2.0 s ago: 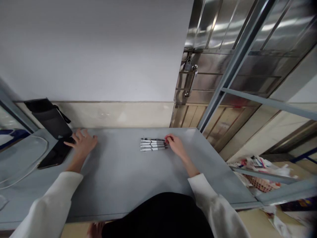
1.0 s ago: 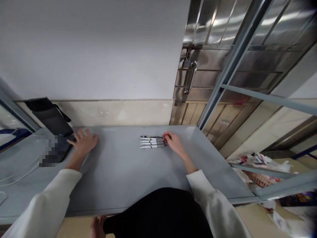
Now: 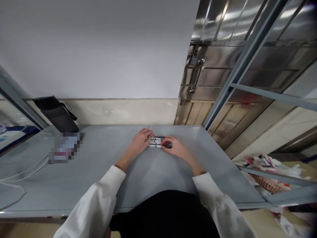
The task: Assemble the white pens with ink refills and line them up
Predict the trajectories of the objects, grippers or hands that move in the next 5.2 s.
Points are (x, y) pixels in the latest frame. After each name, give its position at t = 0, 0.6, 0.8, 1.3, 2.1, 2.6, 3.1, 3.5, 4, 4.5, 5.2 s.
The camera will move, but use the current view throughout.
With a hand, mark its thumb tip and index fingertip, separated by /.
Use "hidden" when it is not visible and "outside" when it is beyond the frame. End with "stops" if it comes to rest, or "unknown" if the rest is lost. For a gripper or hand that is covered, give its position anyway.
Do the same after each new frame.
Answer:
white pen: (158, 146) (159, 141) (159, 139) (159, 140) (160, 140) (159, 140) (160, 140) (160, 140) (160, 139) (159, 138) (154, 137)
left hand: (150, 136)/(155, 138) (158, 142)/(160, 139) (158, 140)/(159, 139) (153, 140)/(157, 143) (157, 139)/(158, 140) (158, 139)/(159, 141) (158, 139)/(159, 141) (158, 139)/(159, 141) (158, 138)/(159, 141) (156, 138)/(161, 139) (154, 137)/(160, 136)
right hand: (163, 146)/(161, 146) (162, 140)/(161, 141) (163, 138)/(161, 141) (166, 140)/(161, 143) (164, 138)/(162, 140) (163, 139)/(161, 139) (164, 138)/(162, 139) (163, 138)/(162, 139) (164, 138)/(163, 138) (165, 139)/(165, 136) (173, 132)/(171, 133)

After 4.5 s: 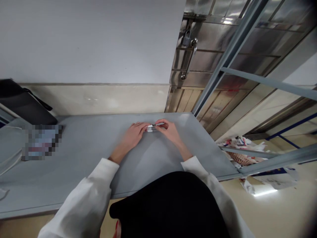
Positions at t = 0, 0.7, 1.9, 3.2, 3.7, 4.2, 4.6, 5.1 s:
white pen: (150, 126) (145, 125) (140, 123) (142, 125) (141, 125) (141, 126) (139, 125) (137, 126)
left hand: (146, 126)/(151, 127) (144, 125)/(151, 124) (141, 124)/(145, 121) (143, 126)/(146, 124) (142, 126)/(145, 124) stops
right hand: (155, 126)/(155, 124) (164, 120)/(162, 120) (167, 117)/(165, 120) (166, 116)/(164, 120) unknown

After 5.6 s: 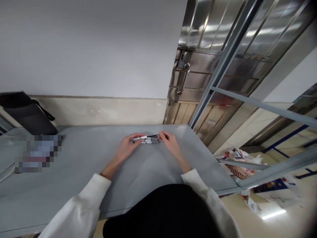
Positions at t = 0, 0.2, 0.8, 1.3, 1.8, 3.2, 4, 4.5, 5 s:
white pen: (140, 138) (141, 139) (140, 138) (140, 138) (140, 138) (145, 141) stops
gray pen grip tip: hidden hidden (162, 133) (163, 131) (162, 132) (154, 140) hidden hidden hidden
right hand: (159, 131)/(159, 140) (156, 134)/(155, 141) (162, 133)/(159, 132) (162, 132)/(160, 131) (161, 133)/(158, 132) (154, 135)/(151, 140) stops

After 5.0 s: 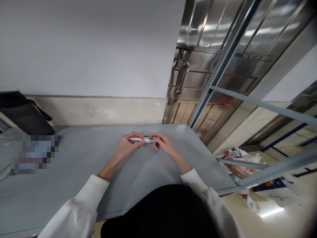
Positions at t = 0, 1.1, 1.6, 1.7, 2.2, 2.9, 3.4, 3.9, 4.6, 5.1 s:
white pen: (144, 139) (168, 132) (168, 131) (168, 131) (168, 131) (167, 132) (167, 132) (168, 131) (167, 131) (148, 137)
left hand: (146, 141)/(144, 139) (137, 134)/(141, 138) (138, 135)/(141, 140) (138, 135)/(141, 140) (138, 136)/(141, 140) (138, 136)/(141, 140) (139, 136)/(142, 141) (139, 136)/(141, 141) (139, 137)/(142, 141) (144, 141)/(144, 135)
right hand: (152, 137)/(148, 139) (179, 120)/(176, 130) (179, 120)/(175, 129) (178, 120)/(175, 129) (177, 119)/(174, 128) (177, 121)/(174, 127) (176, 121)/(174, 127) (177, 121)/(175, 127) (176, 121)/(174, 127) (149, 134)/(149, 138)

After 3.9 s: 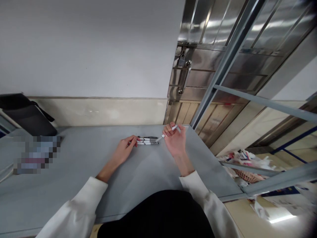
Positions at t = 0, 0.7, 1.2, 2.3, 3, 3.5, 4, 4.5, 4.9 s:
white pen: (167, 133) (166, 133) (146, 139) (146, 157) (146, 162) stops
left hand: (138, 138)/(141, 142) (138, 138)/(142, 142) (143, 142)/(143, 137) (137, 162)/(141, 160) (134, 170)/(140, 160) (144, 142)/(148, 141) (146, 146)/(148, 146) (144, 141)/(145, 143) (141, 141)/(144, 144)
right hand: (177, 123)/(175, 128) (176, 123)/(173, 128) (147, 136)/(148, 140) (156, 155)/(156, 157) (156, 150)/(156, 154) (159, 140)/(157, 142) (153, 145)/(154, 146) (154, 141)/(152, 145) (153, 141)/(153, 147)

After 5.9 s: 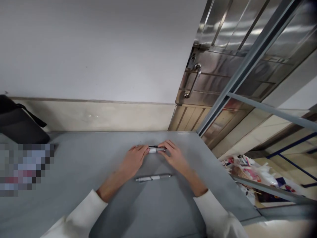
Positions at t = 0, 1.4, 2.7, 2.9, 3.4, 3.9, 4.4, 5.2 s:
white pen: (153, 150) (152, 151) (152, 150) (149, 150) (148, 150) (141, 145) (142, 149) (142, 148)
left hand: (148, 149)/(149, 153) (146, 152)/(147, 153) (139, 156)/(154, 149) (138, 153)/(151, 149) (141, 152)/(152, 149) (140, 147)/(144, 143) (141, 149)/(146, 146) (141, 149)/(146, 147)
right hand: (160, 150)/(157, 150) (156, 152)/(155, 150) (160, 147)/(158, 148) (165, 142)/(163, 144) (160, 147)/(157, 150) (166, 142)/(163, 148) (168, 141)/(167, 141) (173, 138)/(170, 150)

